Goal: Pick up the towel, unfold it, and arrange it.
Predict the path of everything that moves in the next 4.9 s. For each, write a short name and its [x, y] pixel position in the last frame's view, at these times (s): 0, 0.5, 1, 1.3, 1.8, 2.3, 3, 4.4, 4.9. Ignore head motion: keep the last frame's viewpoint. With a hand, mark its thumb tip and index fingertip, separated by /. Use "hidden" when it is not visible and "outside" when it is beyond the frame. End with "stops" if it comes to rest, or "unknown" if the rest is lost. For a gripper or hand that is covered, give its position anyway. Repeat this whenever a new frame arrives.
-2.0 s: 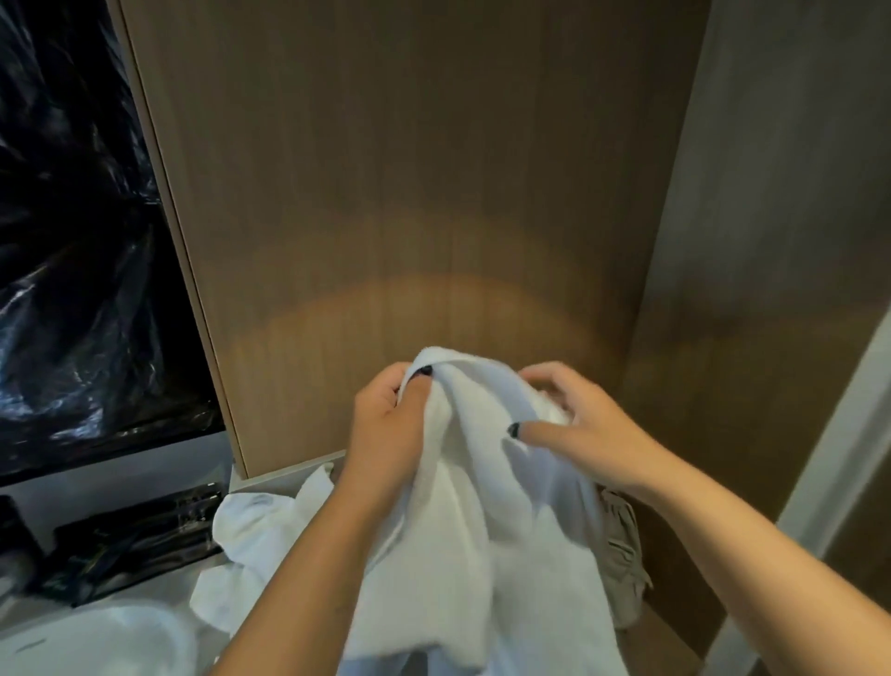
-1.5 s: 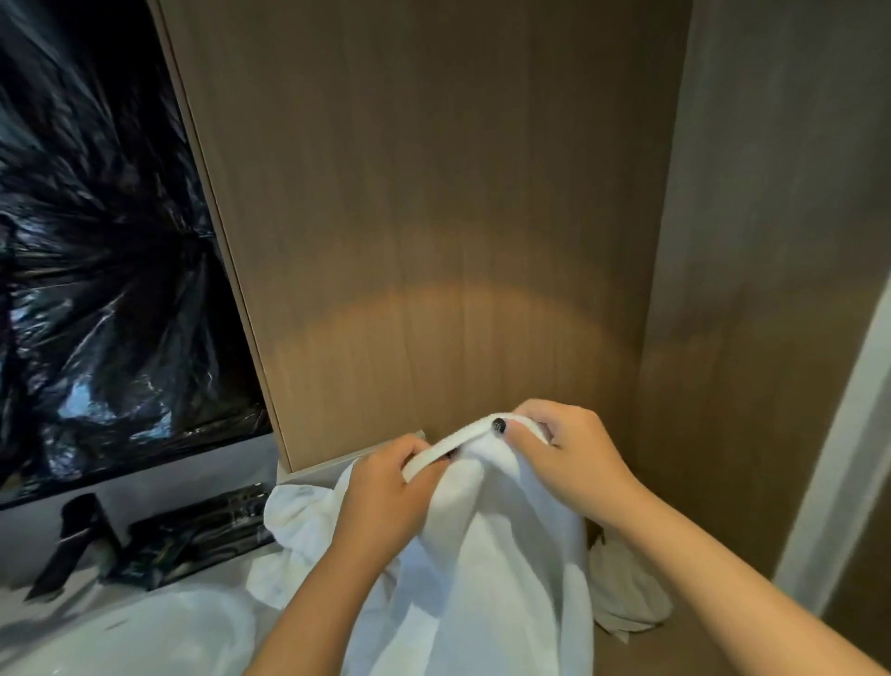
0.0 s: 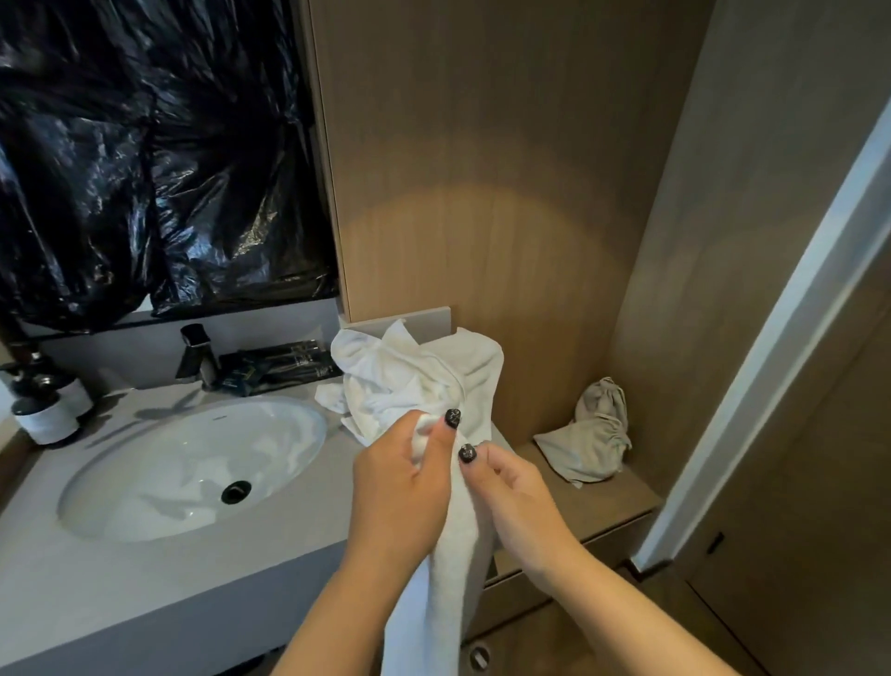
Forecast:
white hand towel: [448, 565] [474, 544] [530, 550] [487, 544] [514, 589] [527, 593] [532, 564] [530, 600] [490, 601]
left hand: [443, 417]/[450, 446] [323, 421]/[346, 441] [503, 459]/[499, 473] [406, 431]/[405, 446] [472, 466]/[468, 477] [493, 475]/[500, 481] [495, 483]/[492, 430] [472, 485]/[472, 464] [497, 460]/[508, 448]
right hand: [452, 445]/[451, 482] [517, 433]/[549, 472] [491, 409]/[524, 447] [536, 430]/[578, 468] [503, 446]/[547, 477] [514, 459]/[537, 478] [528, 444]/[561, 471] [553, 526]/[523, 473] [517, 534]/[538, 544]

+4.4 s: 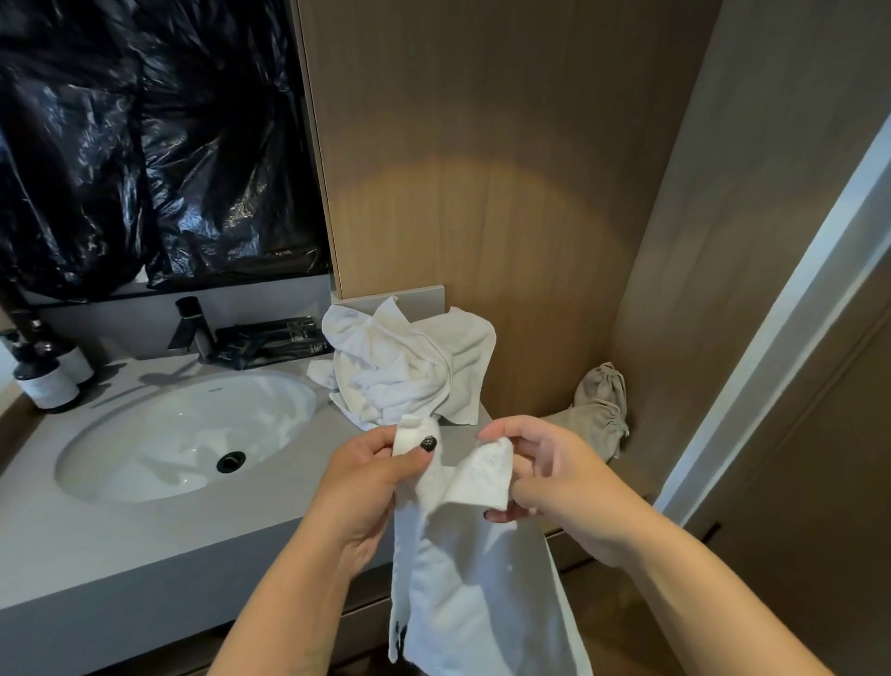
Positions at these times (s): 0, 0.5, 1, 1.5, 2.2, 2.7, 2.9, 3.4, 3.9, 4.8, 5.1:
white hand towel: [473, 571] [422, 568] [452, 561] [434, 542] [439, 565] [443, 559] [457, 560] [480, 511] [454, 436] [386, 453] [366, 453]
left hand: [429, 458]/[431, 437] [443, 432]/[457, 421] [420, 433]/[439, 416] [428, 444]/[452, 410] [431, 464]/[441, 420] [443, 469]/[429, 384] [460, 461]/[445, 425] [461, 450]/[432, 483] [378, 417]/[356, 445] [246, 395]/[235, 400] [240, 397]/[211, 384]
right hand: [502, 501]/[476, 447] [458, 505]/[479, 517] [442, 446]/[443, 443] [452, 422]/[455, 422] [437, 426]/[442, 392] [460, 431]/[458, 420] [472, 417]/[469, 413] [486, 337]/[490, 333] [560, 267]/[553, 247] [546, 347]/[542, 342] [513, 362]/[515, 352]

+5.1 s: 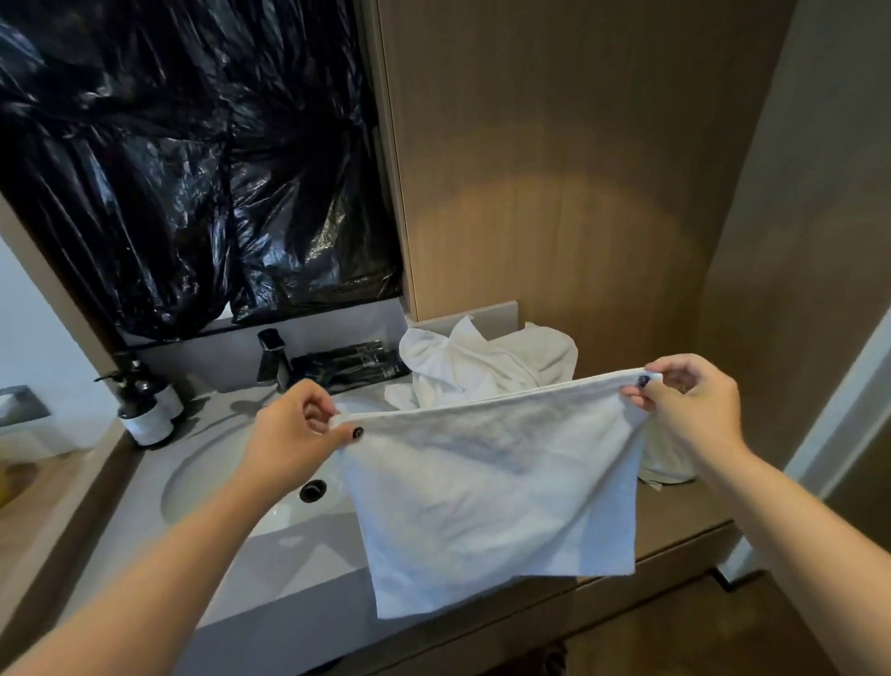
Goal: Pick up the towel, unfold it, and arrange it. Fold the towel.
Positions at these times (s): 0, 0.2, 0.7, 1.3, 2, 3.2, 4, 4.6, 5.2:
white hand towel: [494, 488] [491, 465] [498, 408] [494, 398] [499, 400] [502, 429] stops
left hand: [358, 432]/[331, 420] [365, 389]/[362, 384] [394, 351]/[392, 341] [475, 357]/[471, 343] [492, 376]/[479, 358] [479, 453]/[463, 435] [429, 507]/[406, 477] [435, 543]/[436, 491] [400, 538]/[423, 495]
right hand: [639, 382]/[644, 371] [614, 360]/[622, 348] [559, 314]/[565, 302] [489, 362]/[477, 348] [499, 374]/[489, 356] [519, 435]/[514, 403] [469, 552]/[445, 491] [491, 539]/[466, 492] [636, 501]/[604, 463]

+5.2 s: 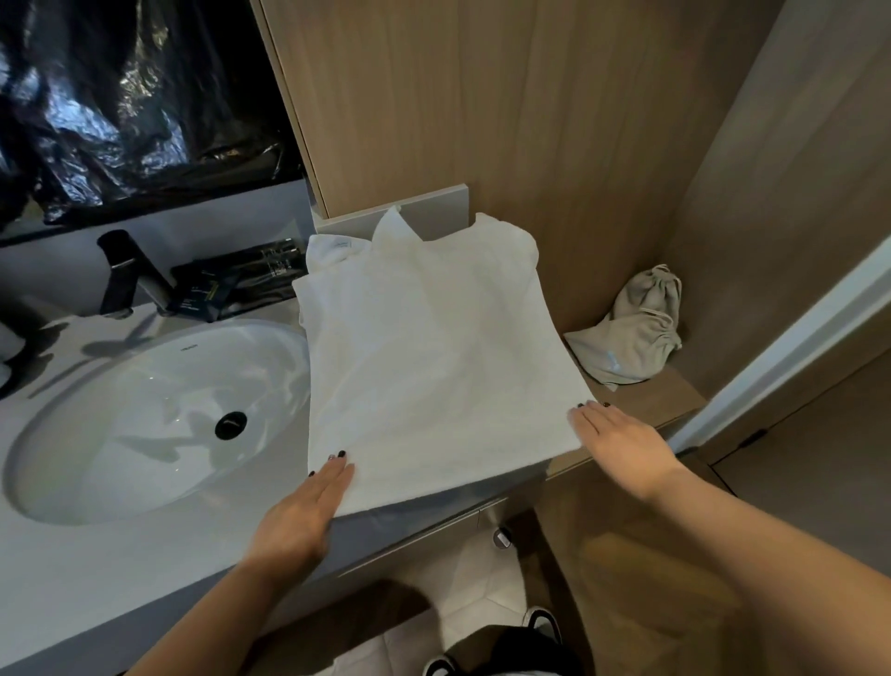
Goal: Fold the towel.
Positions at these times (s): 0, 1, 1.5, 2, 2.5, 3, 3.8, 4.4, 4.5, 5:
white hand towel: [434, 369] [433, 320] [429, 302] [429, 311] [413, 301] [378, 472] [313, 475] [307, 478] stops
left hand: [315, 506]/[343, 451] [258, 339]/[273, 350] [286, 281]/[296, 296] [315, 284]/[323, 291] [262, 282]/[284, 289] [150, 438]/[173, 493] [187, 426]/[171, 400] [247, 485]/[248, 432] [222, 487]/[231, 432] [213, 506]/[224, 450]
right hand: [596, 444]/[565, 401] [578, 253]/[568, 250] [545, 225]/[537, 220] [519, 238]/[510, 242] [545, 224]/[539, 223] [524, 344]/[529, 365] [432, 384]/[448, 368] [364, 458]/[392, 408] [374, 454]/[400, 406] [330, 497]/[353, 452]

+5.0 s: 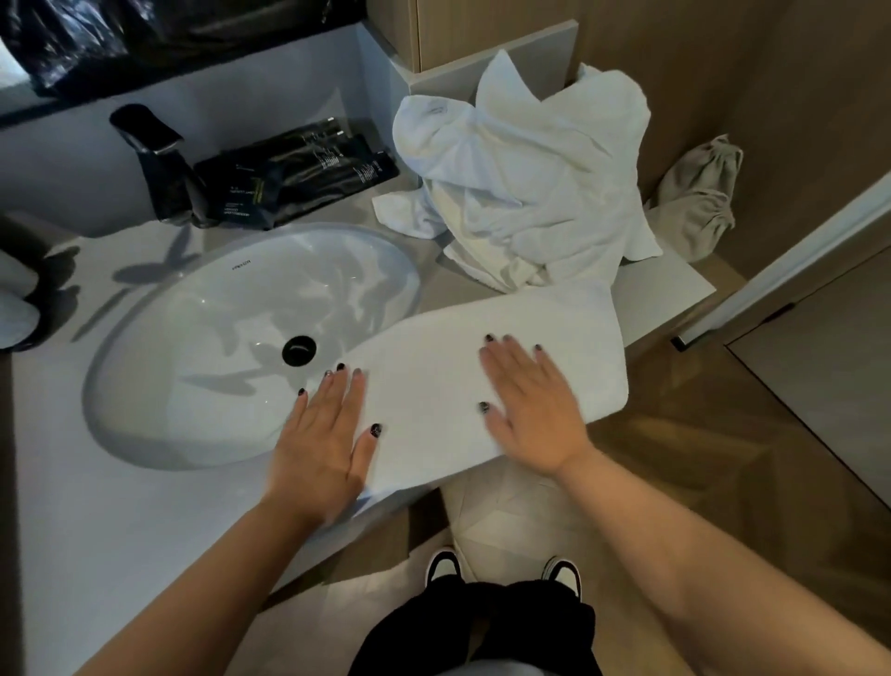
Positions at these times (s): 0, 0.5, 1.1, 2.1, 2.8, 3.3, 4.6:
left hand: [370, 427]/[353, 369] [483, 395]/[489, 344] [495, 391]/[492, 343] [448, 347]/[436, 300] [352, 396]/[334, 386] [339, 356]/[334, 363] [284, 493]/[337, 435]
right hand: [486, 403]/[488, 356] [548, 400]/[537, 409] [549, 401]/[563, 394] [473, 336]/[484, 286] [453, 372]/[442, 324] [431, 410]/[419, 360] [640, 423]/[602, 385]

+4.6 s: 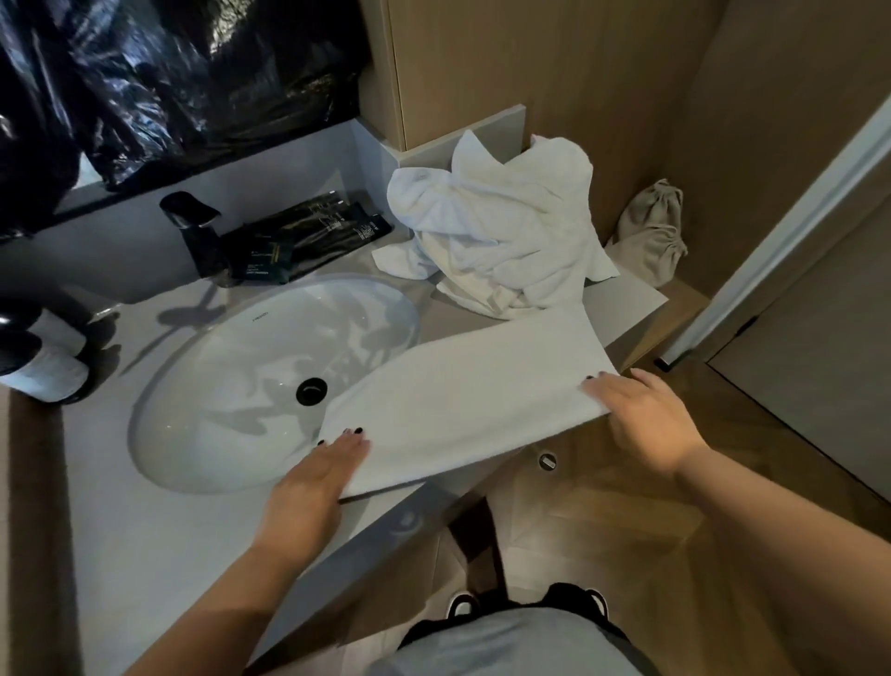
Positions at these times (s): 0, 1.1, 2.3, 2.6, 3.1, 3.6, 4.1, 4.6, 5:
white hand towel: [466, 397] [472, 378] [484, 379] [484, 380] [478, 386] [480, 386] [496, 366] [472, 185] [487, 144]
left hand: [313, 505]/[358, 448] [325, 400]/[322, 414] [457, 375]/[449, 339] [458, 373]/[449, 343] [430, 375]/[414, 356] [500, 352]/[500, 318] [514, 338]/[513, 311] [480, 135]/[459, 131] [506, 37]/[458, 55]
right hand: [618, 410]/[583, 382] [599, 341]/[605, 333] [548, 353]/[525, 326] [498, 378]/[483, 351] [557, 350]/[554, 330] [587, 359]/[629, 351] [582, 300]/[581, 290] [516, 71]/outside outside

